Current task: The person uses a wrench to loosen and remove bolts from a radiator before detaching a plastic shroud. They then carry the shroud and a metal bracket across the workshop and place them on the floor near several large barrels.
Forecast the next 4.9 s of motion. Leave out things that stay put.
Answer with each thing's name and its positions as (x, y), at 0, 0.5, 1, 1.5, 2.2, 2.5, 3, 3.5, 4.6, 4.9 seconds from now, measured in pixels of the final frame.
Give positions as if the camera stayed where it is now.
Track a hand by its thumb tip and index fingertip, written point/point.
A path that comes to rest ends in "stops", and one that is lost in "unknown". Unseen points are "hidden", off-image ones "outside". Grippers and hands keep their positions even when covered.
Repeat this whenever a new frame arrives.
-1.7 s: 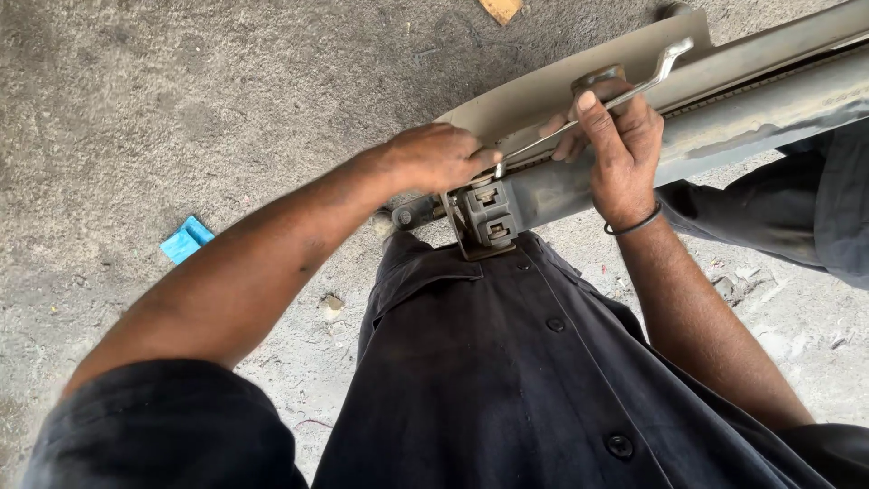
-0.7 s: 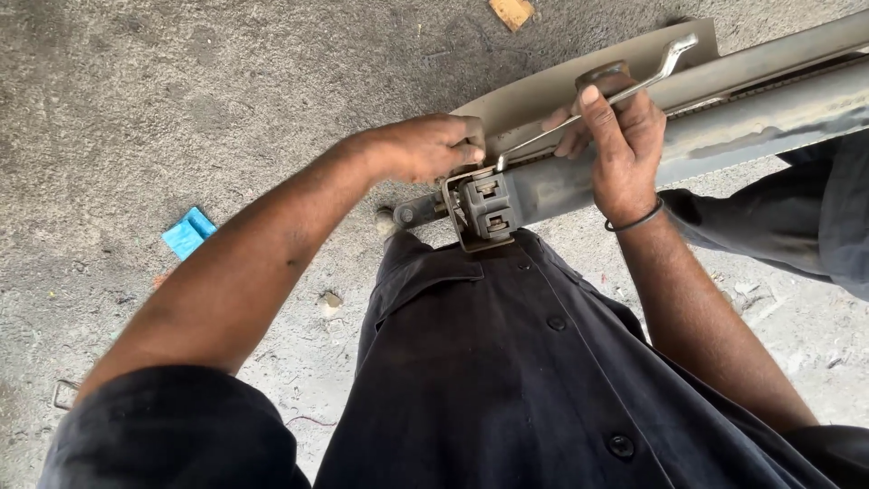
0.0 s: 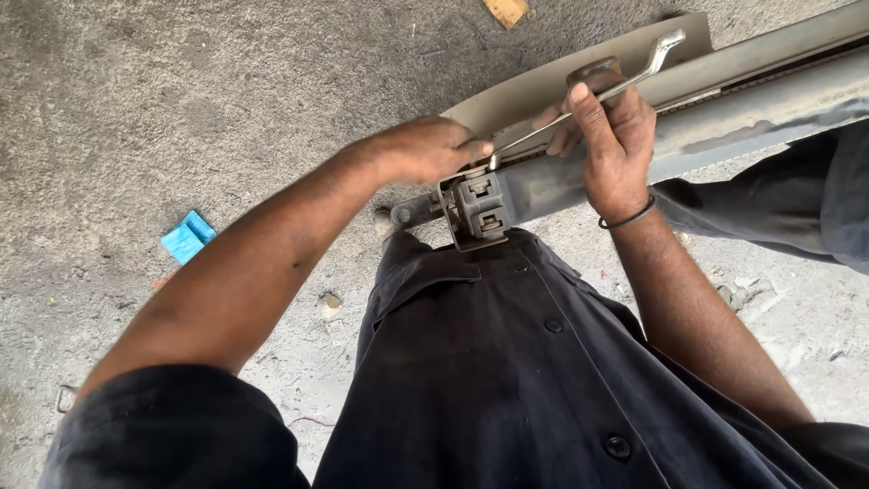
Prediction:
silver offset ring wrench: (588, 103) (589, 105) (567, 116) (570, 112) (574, 115) (574, 117) (575, 116) (576, 117) (577, 124) (578, 125)
right hand: (580, 89)/(572, 95) (580, 91)/(573, 103) (513, 149)/(517, 144) (511, 148)/(514, 142) (514, 149)/(516, 144) (514, 152)/(516, 148) stops

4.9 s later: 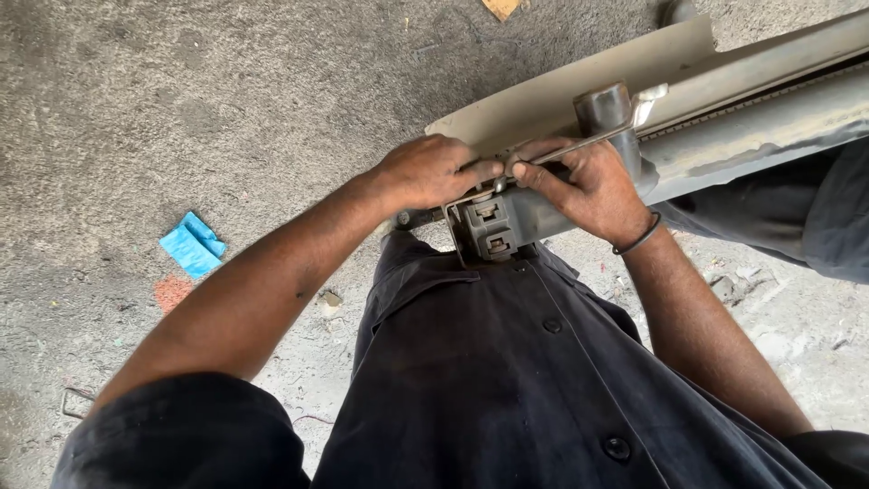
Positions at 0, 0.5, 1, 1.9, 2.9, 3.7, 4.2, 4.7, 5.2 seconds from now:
silver offset ring wrench: (580, 144) (581, 141) (583, 142) (582, 144) (636, 115) (462, 262) (460, 266) (459, 269) (454, 264)
beige fan shroud with bracket: (645, 79) (645, 79) (645, 79) (645, 79) (608, 95) (599, 106) (599, 103) (583, 113) (579, 109)
left hand: (497, 173)/(467, 187) (500, 171)/(470, 183) (489, 171)/(483, 174) (492, 167)/(468, 175) (489, 171)/(481, 179) (496, 171)/(478, 176) (500, 172)/(467, 180) (496, 171)/(464, 187) (487, 153)/(457, 161)
right hand: (517, 173)/(517, 168) (516, 174)/(515, 167) (515, 173)/(514, 167) (517, 174)/(518, 167) (599, 117)/(597, 140) (450, 263)/(470, 258) (452, 260)/(469, 258) (454, 263)/(465, 257) (453, 269)/(460, 258)

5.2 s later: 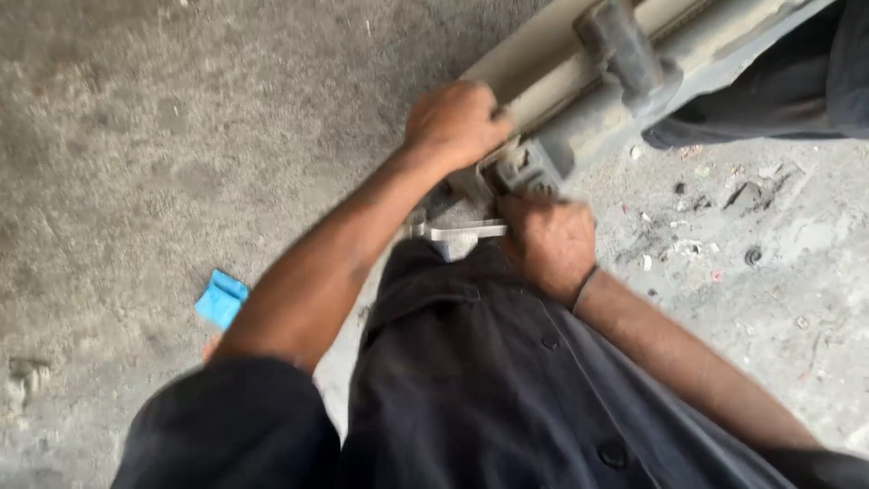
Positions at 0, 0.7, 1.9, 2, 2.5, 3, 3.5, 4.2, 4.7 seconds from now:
silver offset ring wrench: (500, 230) (472, 245) (470, 241) (463, 235) (366, 249) (532, 54) (576, 7) outside outside
beige fan shroud with bracket: (577, 41) (544, 69) (555, 62) (548, 50) (482, 25) (409, 97) (400, 114) (353, 93) (235, 214)
left hand: (499, 112)/(471, 131) (459, 180)/(444, 196) (444, 177)/(428, 200) (433, 170)/(415, 196) (330, 186)/(315, 208) (243, 235)/(237, 253) (250, 247)/(240, 266) (218, 279)/(214, 285) (214, 402)/(215, 393)
right hand: (500, 235)/(504, 221) (463, 243)/(476, 228) (464, 242)/(465, 224) (458, 234)/(457, 216) (366, 261)/(360, 229) (503, 59)/(502, 80) (529, 15)/(541, 17) outside outside

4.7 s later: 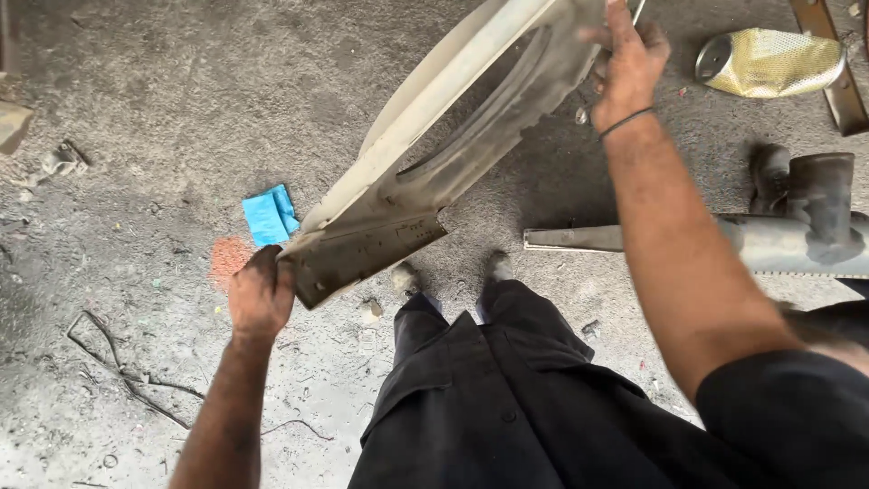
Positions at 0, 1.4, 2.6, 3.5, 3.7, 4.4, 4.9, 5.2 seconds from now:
silver offset ring wrench: (629, 30) (561, 150) (360, 263) (732, 230) (806, 279) (838, 322) (568, 174) (544, 188)
beige fan shroud with bracket: (462, 115) (395, 230) (317, 228) (352, 219) (356, 215) (357, 211) (345, 208) (367, 211)
small metal bolt: hidden hidden (322, 298) (666, 264) (747, 256) hidden hidden hidden
left hand: (286, 258)/(284, 254) (213, 340)/(205, 339) (280, 262)/(298, 266) (296, 248)/(322, 247) (298, 247)/(322, 244) (297, 239)/(327, 241) (302, 255)/(332, 254) (261, 279)/(292, 276)
right hand: (621, 6)/(636, 13) (541, 160)/(538, 157) (345, 277)/(360, 283) (679, 235)/(683, 236) (757, 277)/(761, 277) (791, 309)/(790, 299) (554, 163)/(556, 168) (535, 161)/(529, 168)

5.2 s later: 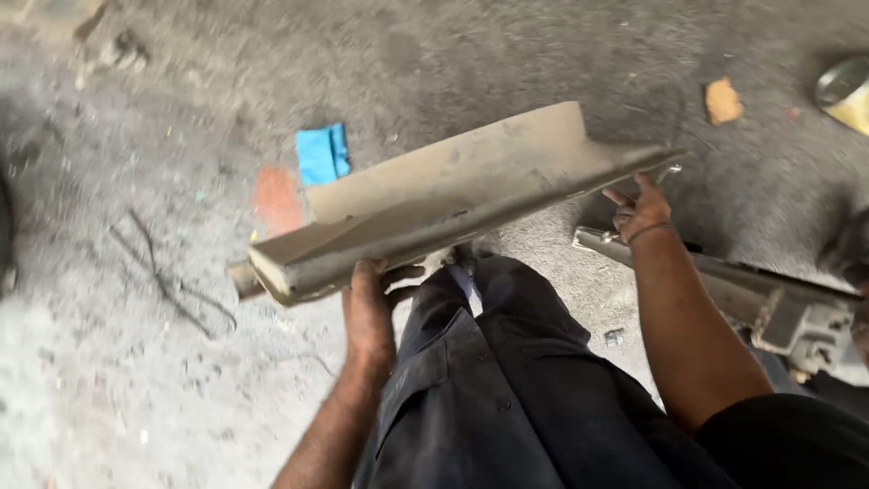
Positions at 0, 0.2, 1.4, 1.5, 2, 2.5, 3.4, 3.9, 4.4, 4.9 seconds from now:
silver offset ring wrench: (644, 204) (635, 196) (421, 275) (382, 294) (360, 317) (339, 339) (415, 284) (334, 302) (270, 332) (185, 374)
beige fan shroud with bracket: (462, 193) (456, 202) (296, 253) (277, 262) (211, 314) (238, 291) (88, 345) (57, 381) (49, 416) outside
left hand: (363, 257)/(386, 255) (326, 270)/(357, 261) (152, 328)/(167, 316) (145, 339)/(163, 330) (255, 326)/(238, 300) (344, 277)/(348, 251) (29, 426)/(5, 398) outside unknown
right hand: (644, 173)/(633, 177) (627, 169)/(623, 181) (410, 241)/(418, 244) (365, 260)/(376, 262) (289, 298)/(293, 295) (330, 338)/(327, 323) (394, 273)/(407, 276) (313, 304)/(323, 297) (251, 354)/(261, 332) (172, 395)/(173, 382)

